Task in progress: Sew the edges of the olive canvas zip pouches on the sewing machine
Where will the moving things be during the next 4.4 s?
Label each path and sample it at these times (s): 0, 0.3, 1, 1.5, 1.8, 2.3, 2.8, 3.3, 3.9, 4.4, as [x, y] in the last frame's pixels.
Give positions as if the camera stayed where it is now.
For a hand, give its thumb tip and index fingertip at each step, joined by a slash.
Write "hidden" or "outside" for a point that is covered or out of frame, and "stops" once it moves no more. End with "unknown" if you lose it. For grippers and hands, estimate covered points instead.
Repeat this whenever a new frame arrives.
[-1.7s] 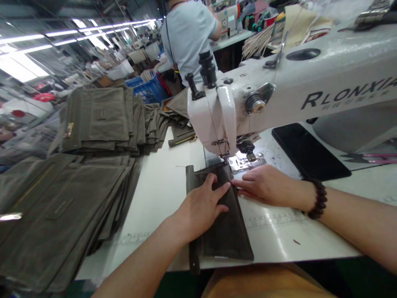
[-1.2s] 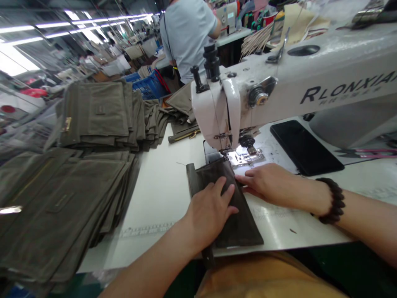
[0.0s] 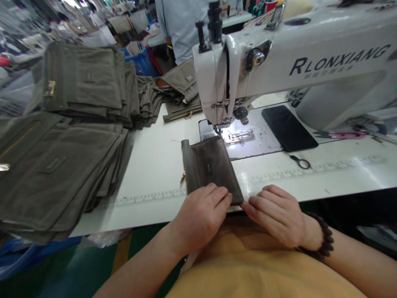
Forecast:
olive canvas zip pouch: [210, 172] [209, 172] [206, 165] [204, 152] [203, 143] [198, 130] [193, 123] [192, 122] [190, 157] [195, 163]
left hand: [229, 204]/[231, 199] [230, 206]/[231, 200] [221, 202]/[229, 193] [219, 180]/[224, 177] [216, 166]/[221, 165] [211, 150]/[216, 148] [210, 144]/[214, 140] [210, 142]/[214, 140] [228, 173]/[222, 156] [229, 180]/[228, 163]
right hand: [249, 210]/[246, 211] [250, 208]/[246, 208] [246, 202]/[240, 205] [234, 178]/[235, 184] [233, 171]/[232, 173] [228, 155]/[225, 152] [226, 152]/[222, 148] [225, 152]/[222, 148] [228, 150]/[225, 148] [235, 158]/[228, 157]

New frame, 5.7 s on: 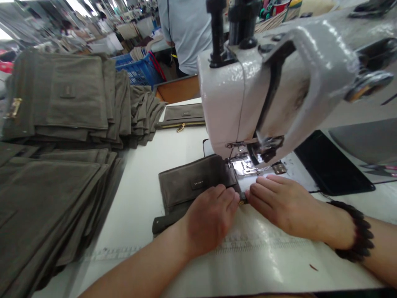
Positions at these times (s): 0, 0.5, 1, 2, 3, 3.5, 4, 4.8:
olive canvas zip pouch: [197, 189] [194, 173] [193, 171] [194, 166] [194, 164] [194, 183] [195, 198] [165, 68]
left hand: [233, 206]/[239, 199] [228, 185]/[233, 179] [228, 182]/[231, 180] [224, 179]/[226, 178] [224, 181]/[229, 177] [225, 205]/[227, 201] [227, 239]/[235, 229] [154, 63]/[136, 17]
right hand: [252, 201]/[253, 204] [246, 176]/[246, 175] unknown

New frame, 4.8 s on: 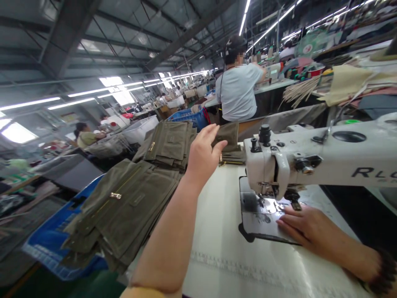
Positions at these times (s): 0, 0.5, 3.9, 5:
olive canvas zip pouch: [226, 137] [226, 151] stops
olive canvas zip pouch: [133, 199] [131, 201] [223, 270] [234, 278]
left hand: [225, 140]/[222, 126] [118, 182]/[112, 182] [235, 263]/[242, 258] [261, 254]/[261, 251]
right hand: [279, 221]/[290, 231] [278, 221]/[285, 228] outside [282, 297]/outside

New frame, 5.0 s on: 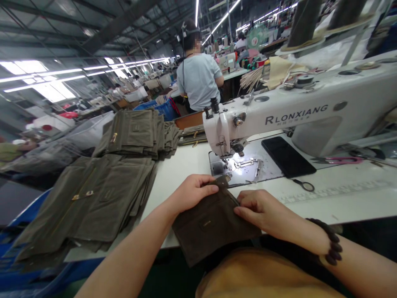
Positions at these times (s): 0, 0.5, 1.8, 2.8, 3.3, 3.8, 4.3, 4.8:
olive canvas zip pouch: [209, 221] [214, 223] [211, 222] [203, 215] [201, 209] [209, 179] stops
left hand: [220, 189]/[221, 190] [225, 188]/[226, 190] [221, 185]/[221, 190] [215, 182]/[213, 188] [213, 182]/[213, 186] [219, 157]/[219, 154] [221, 160]/[224, 156] [221, 160]/[225, 159]
right hand: [235, 210]/[252, 221] [237, 205]/[244, 210] [241, 209]/[250, 217] [234, 210]/[229, 200] [232, 204]/[228, 205] [233, 177]/[231, 180] [238, 186]/[232, 184] [234, 184]/[228, 184]

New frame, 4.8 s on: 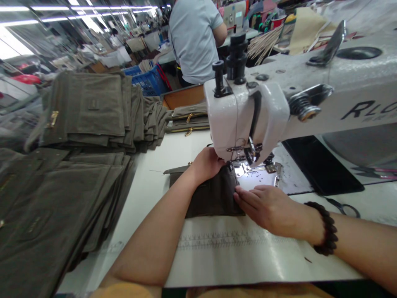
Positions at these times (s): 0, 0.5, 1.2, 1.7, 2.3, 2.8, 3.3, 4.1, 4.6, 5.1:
olive canvas zip pouch: [208, 190] [207, 189] [207, 186] [206, 182] [199, 177] stops
left hand: [224, 159]/[229, 157] [224, 160]/[230, 157] [222, 158]/[226, 156] [218, 151]/[224, 150] [232, 199]/[232, 188] [232, 196]/[237, 194] [236, 202]/[236, 200] [238, 202]/[238, 201] [234, 199]/[234, 200] [236, 202]/[235, 202]
right hand: [247, 206]/[235, 199] [244, 203]/[233, 197] [244, 199]/[232, 193] [241, 189]/[231, 183] [251, 176]/[258, 172] [247, 202]/[245, 199] [246, 206]/[252, 204] [247, 202]/[244, 196] [245, 203]/[248, 205] [246, 206]/[245, 202]

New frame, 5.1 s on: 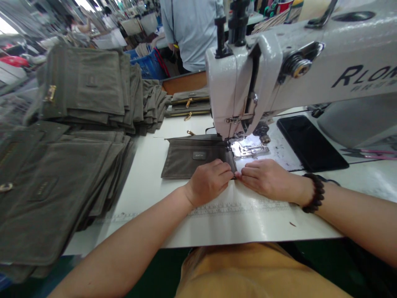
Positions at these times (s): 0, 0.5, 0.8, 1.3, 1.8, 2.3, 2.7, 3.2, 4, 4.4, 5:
olive canvas zip pouch: [199, 157] [199, 154] [198, 149] [198, 139] [196, 137] [198, 186] [214, 196] stops
left hand: [231, 178]/[231, 179] [227, 176]/[233, 174] [226, 169]/[231, 168] [225, 157]/[228, 157] [223, 153]/[226, 151] [212, 165]/[222, 155] [219, 171]/[225, 159] [226, 229]/[231, 229] [227, 237]/[235, 230] [233, 243]/[237, 238] [241, 249]/[240, 242]
right hand: [240, 180]/[240, 179] [244, 177]/[237, 172] [239, 173]/[236, 166] [237, 170]/[234, 163] [237, 170]/[234, 162] [238, 169]/[234, 162] [239, 170]/[234, 162] [262, 244]/[258, 241] [253, 251]/[246, 242] [261, 261]/[251, 255] [267, 247]/[262, 246]

